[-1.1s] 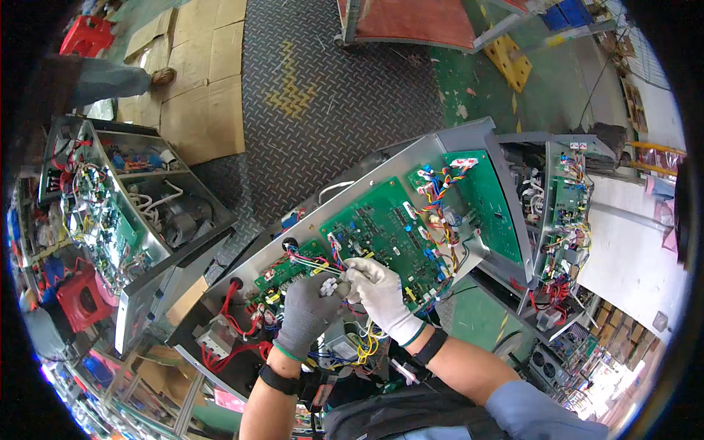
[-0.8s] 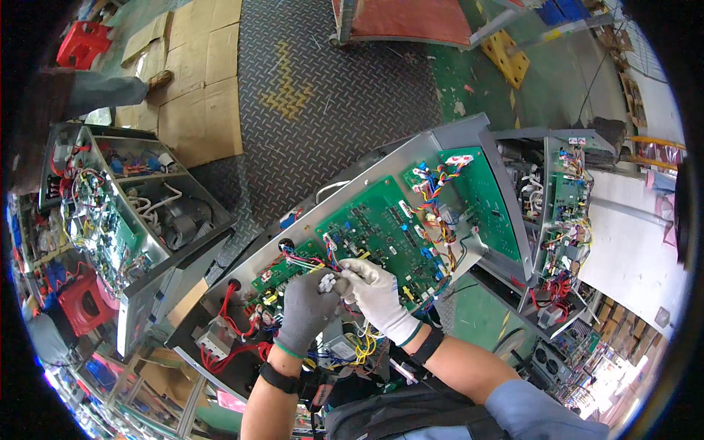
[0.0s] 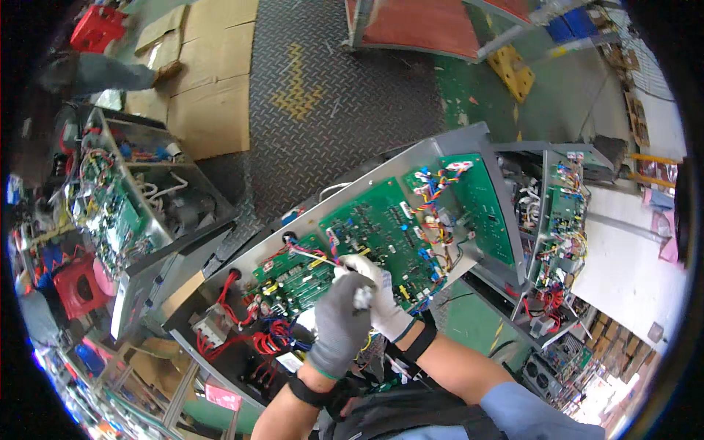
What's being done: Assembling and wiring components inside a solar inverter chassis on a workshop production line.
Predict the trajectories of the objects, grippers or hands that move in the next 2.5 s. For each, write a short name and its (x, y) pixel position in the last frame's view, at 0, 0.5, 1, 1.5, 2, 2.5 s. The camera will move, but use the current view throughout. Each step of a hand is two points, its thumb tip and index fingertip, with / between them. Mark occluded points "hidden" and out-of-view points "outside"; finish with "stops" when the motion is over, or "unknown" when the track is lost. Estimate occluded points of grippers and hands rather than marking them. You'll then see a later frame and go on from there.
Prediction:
bunch of white cable ties: (363, 297) (360, 353) (298, 359) (345, 317) (356, 302) (335, 311)
white cable tie: (338, 258) (359, 259) stops
left hand: (359, 298)/(365, 287) (358, 357)/(362, 339) (333, 347)/(326, 331) (345, 317)/(342, 303) (354, 309)/(352, 295) (351, 311)/(350, 302)
right hand: (337, 276)/(337, 268) (363, 362)/(356, 347) (425, 313)/(417, 306) (371, 285)/(361, 285) (372, 284)/(370, 293) (375, 294)/(378, 289)

